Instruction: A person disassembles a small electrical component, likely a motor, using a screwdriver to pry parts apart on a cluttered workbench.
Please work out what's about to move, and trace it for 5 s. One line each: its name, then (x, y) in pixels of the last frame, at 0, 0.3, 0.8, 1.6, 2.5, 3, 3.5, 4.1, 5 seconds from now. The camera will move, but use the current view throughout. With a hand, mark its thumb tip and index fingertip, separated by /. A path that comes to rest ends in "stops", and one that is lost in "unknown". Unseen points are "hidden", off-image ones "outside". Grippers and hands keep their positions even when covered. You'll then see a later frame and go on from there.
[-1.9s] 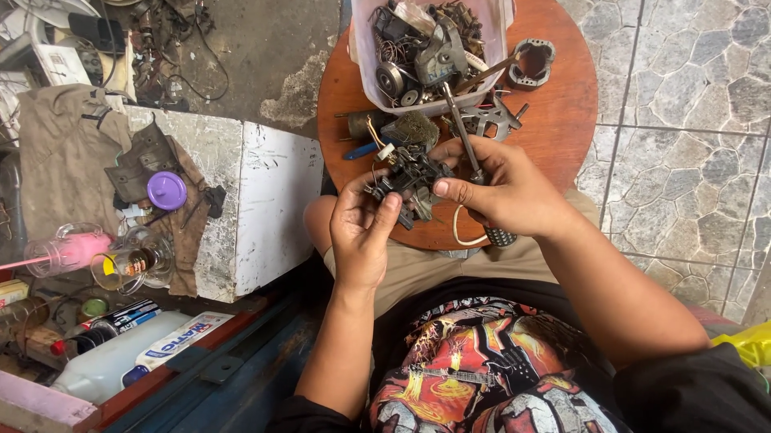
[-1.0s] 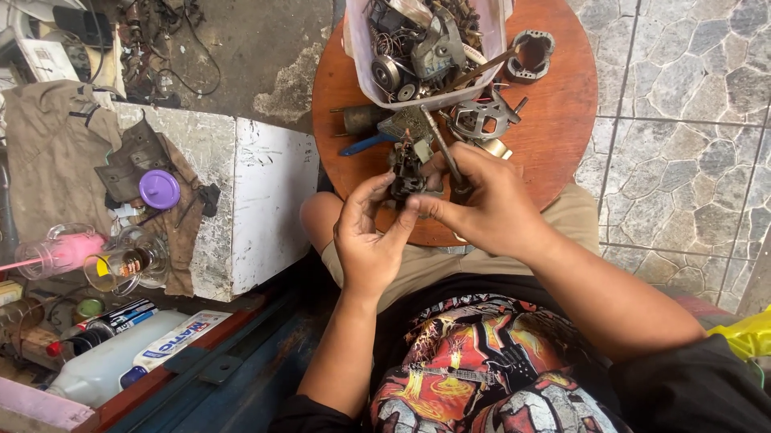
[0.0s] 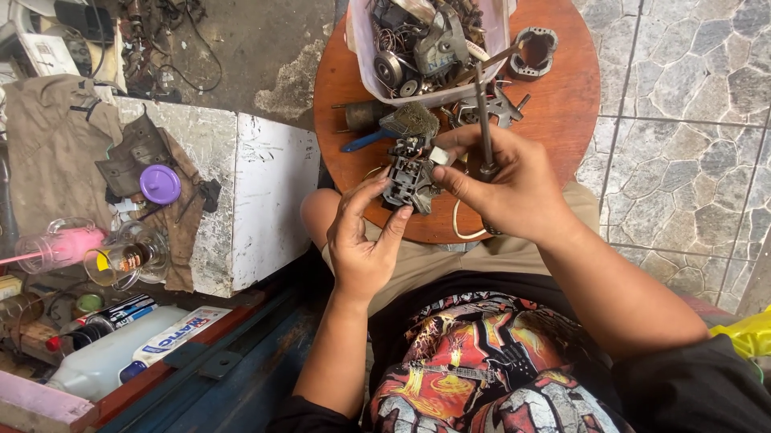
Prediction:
black switch assembly with wires: (410, 178) (411, 181) (408, 190) (399, 199) (402, 196) (399, 204) (396, 197) (403, 186) (415, 177)
screwdriver with dotted grip: (489, 164) (492, 157) (479, 164) (468, 176) (469, 179) (465, 183) (464, 182) (473, 177) (487, 178)
left hand: (407, 207)/(382, 182) (407, 213)/(380, 178) (406, 229)/(383, 179) (419, 208)/(398, 176) (393, 206)/(388, 178) (420, 219)/(390, 195) (404, 209)/(389, 181) (377, 183)/(383, 158) (414, 190)/(397, 139)
right hand: (433, 172)/(440, 144) (440, 165)/(447, 141) (435, 177)/(434, 163) (430, 180)/(430, 170) (431, 182)/(430, 171) (429, 190)/(430, 182) (427, 186)/(429, 182) (432, 184)/(436, 172) (439, 184)/(443, 150)

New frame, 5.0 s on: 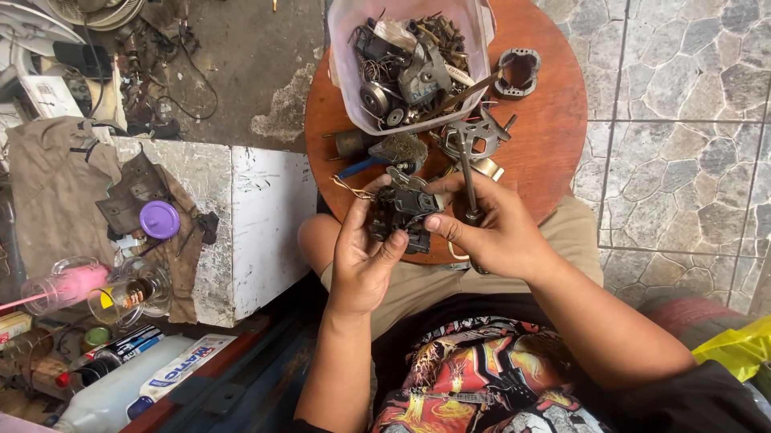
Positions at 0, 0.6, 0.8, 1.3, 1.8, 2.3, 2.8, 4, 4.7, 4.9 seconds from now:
screwdriver with dotted grip: (473, 212) (474, 219) (478, 220) (476, 221) (464, 229) (476, 228) (478, 238) (466, 229) (477, 218) (474, 215)
left hand: (401, 229)/(382, 178) (385, 217)/(377, 181) (393, 223)/(373, 191) (408, 233)/(381, 202) (385, 223)/(366, 197) (387, 222)/(370, 203) (400, 237)/(383, 184) (388, 216)/(388, 197) (411, 234)/(391, 199) (406, 228)/(390, 192)
right hand: (427, 219)/(429, 186) (428, 233)/(431, 189) (428, 225)/(434, 193) (421, 221)/(424, 200) (419, 236)/(420, 226) (423, 236)/(426, 206) (423, 236)/(427, 220) (413, 250)/(426, 215) (434, 236)/(433, 198) (428, 232)/(429, 201)

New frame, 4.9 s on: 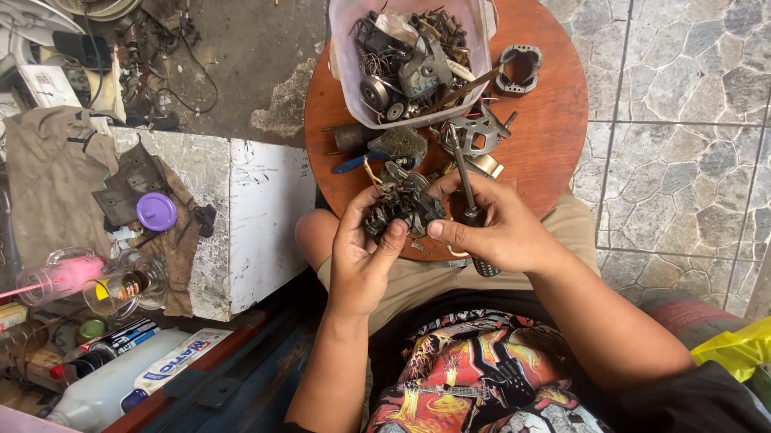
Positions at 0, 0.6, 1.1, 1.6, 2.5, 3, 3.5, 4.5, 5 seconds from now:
black switch assembly with wires: (402, 210) (400, 212) (398, 209) (397, 211) (397, 208) (397, 214) (397, 207) (396, 223) (399, 226)
screwdriver with dotted grip: (472, 210) (475, 212) (472, 213) (468, 219) (471, 215) (470, 218) (470, 218) (460, 233) (460, 235)
left hand: (403, 223)/(388, 187) (420, 239)/(385, 183) (410, 232)/(382, 185) (395, 226)/(380, 187) (411, 230)/(382, 181) (398, 221)/(378, 175) (389, 221)/(375, 175) (390, 225)/(384, 191) (394, 243)/(383, 191)
right hand: (425, 227)/(427, 196) (435, 223)/(433, 206) (435, 223)/(430, 203) (433, 227)/(430, 215) (433, 229)/(432, 214) (426, 229)/(428, 208) (429, 232)/(428, 203) (416, 246)/(418, 208) (416, 252)/(414, 206)

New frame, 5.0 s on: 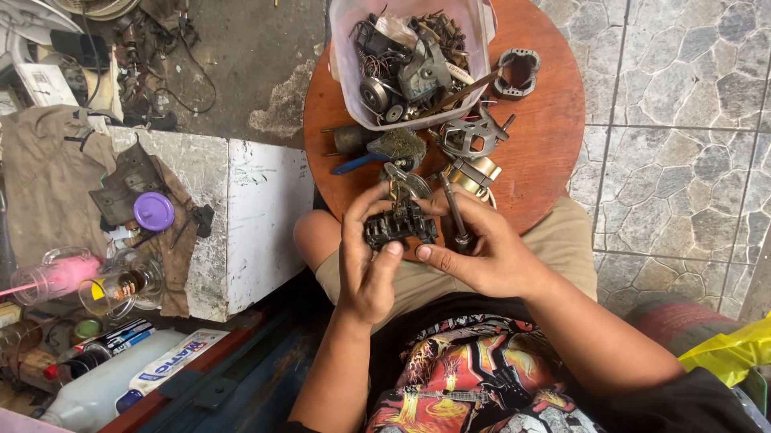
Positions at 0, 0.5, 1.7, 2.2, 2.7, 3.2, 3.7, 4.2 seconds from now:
black switch assembly with wires: (400, 225) (411, 232) (405, 235) (385, 218) (386, 212) (380, 213) (374, 214) (377, 220)
screwdriver with dotted grip: (461, 235) (481, 229) (470, 240) (461, 224) (452, 225) (419, 231) (422, 232) (457, 217)
left hand: (395, 241)/(385, 189) (419, 247)/(405, 211) (407, 247)/(407, 219) (376, 216)/(368, 195) (392, 220)/(362, 190) (320, 203)/(370, 181) (320, 183)/(357, 198) (336, 186)/(357, 207)
right hand: (417, 250)/(416, 205) (429, 249)/(432, 211) (416, 256)/(424, 225) (403, 240)/(404, 187) (405, 236)/(410, 215) (380, 249)/(397, 231) (389, 249)/(396, 232) (408, 223)/(417, 186)

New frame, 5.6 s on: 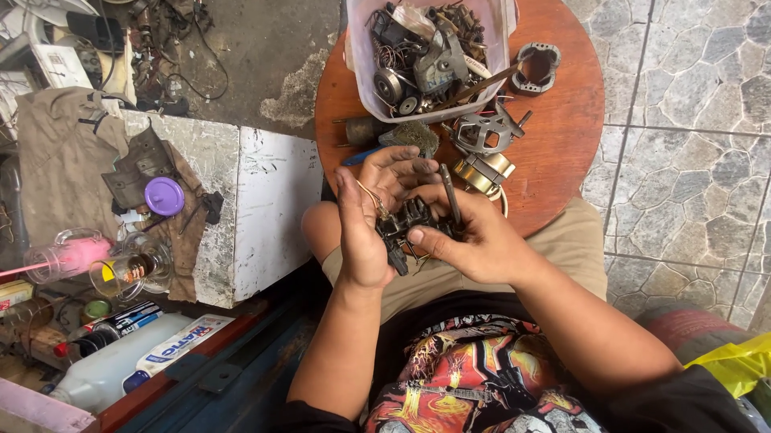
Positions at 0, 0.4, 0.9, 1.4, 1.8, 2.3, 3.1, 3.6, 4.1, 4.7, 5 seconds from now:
black switch assembly with wires: (410, 231) (410, 234) (413, 240) (414, 231) (424, 217) (429, 206) (418, 218) (430, 210) (423, 211) (431, 236) (424, 247)
screwdriver with dotted grip: (455, 216) (446, 221) (431, 240) (433, 215) (469, 208) (479, 198) (470, 210) (489, 203) (473, 203) (487, 224) (463, 242)
left hand: (334, 170)/(409, 150) (362, 170)/(450, 180) (404, 186)/(463, 204) (397, 156)/(450, 156) (379, 172)/(423, 146) (416, 227)/(406, 182) (399, 230)/(399, 194) (417, 231)/(404, 193) (420, 234)/(405, 200) (332, 199)/(386, 173) (351, 171)/(443, 159)
right hand: (410, 235)/(404, 210) (400, 242)/(402, 221) (400, 242)/(407, 235) (407, 223)/(403, 226) (440, 196)/(435, 211) (443, 194)/(434, 207) (430, 211)/(416, 210) (436, 213)/(425, 190) (428, 215)/(422, 197) (438, 250)/(427, 224) (421, 270)/(411, 235)

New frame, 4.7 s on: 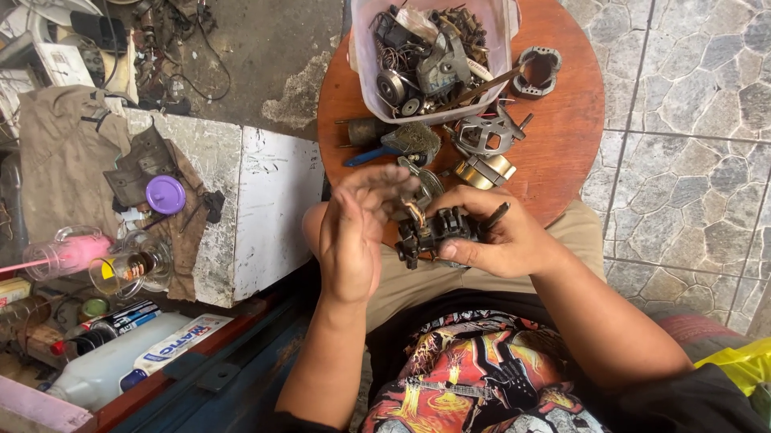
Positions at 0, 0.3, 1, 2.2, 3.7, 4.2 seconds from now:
black switch assembly with wires: (434, 233) (427, 244) (410, 232) (396, 221) (386, 213) (396, 213)
screwdriver with dotted grip: (490, 221) (466, 239) (459, 194) (471, 202) (444, 229) (444, 225)
left hand: (337, 195)/(391, 169) (356, 167)/(447, 157) (352, 150)/(434, 165) (320, 180)/(405, 179) (298, 191)/(378, 190) (313, 190)/(378, 187)
right hand: (441, 247)/(430, 221) (424, 266)/(414, 232) (414, 230)/(417, 200) (415, 209)/(407, 192) (397, 249)/(413, 168) (394, 254)/(404, 179)

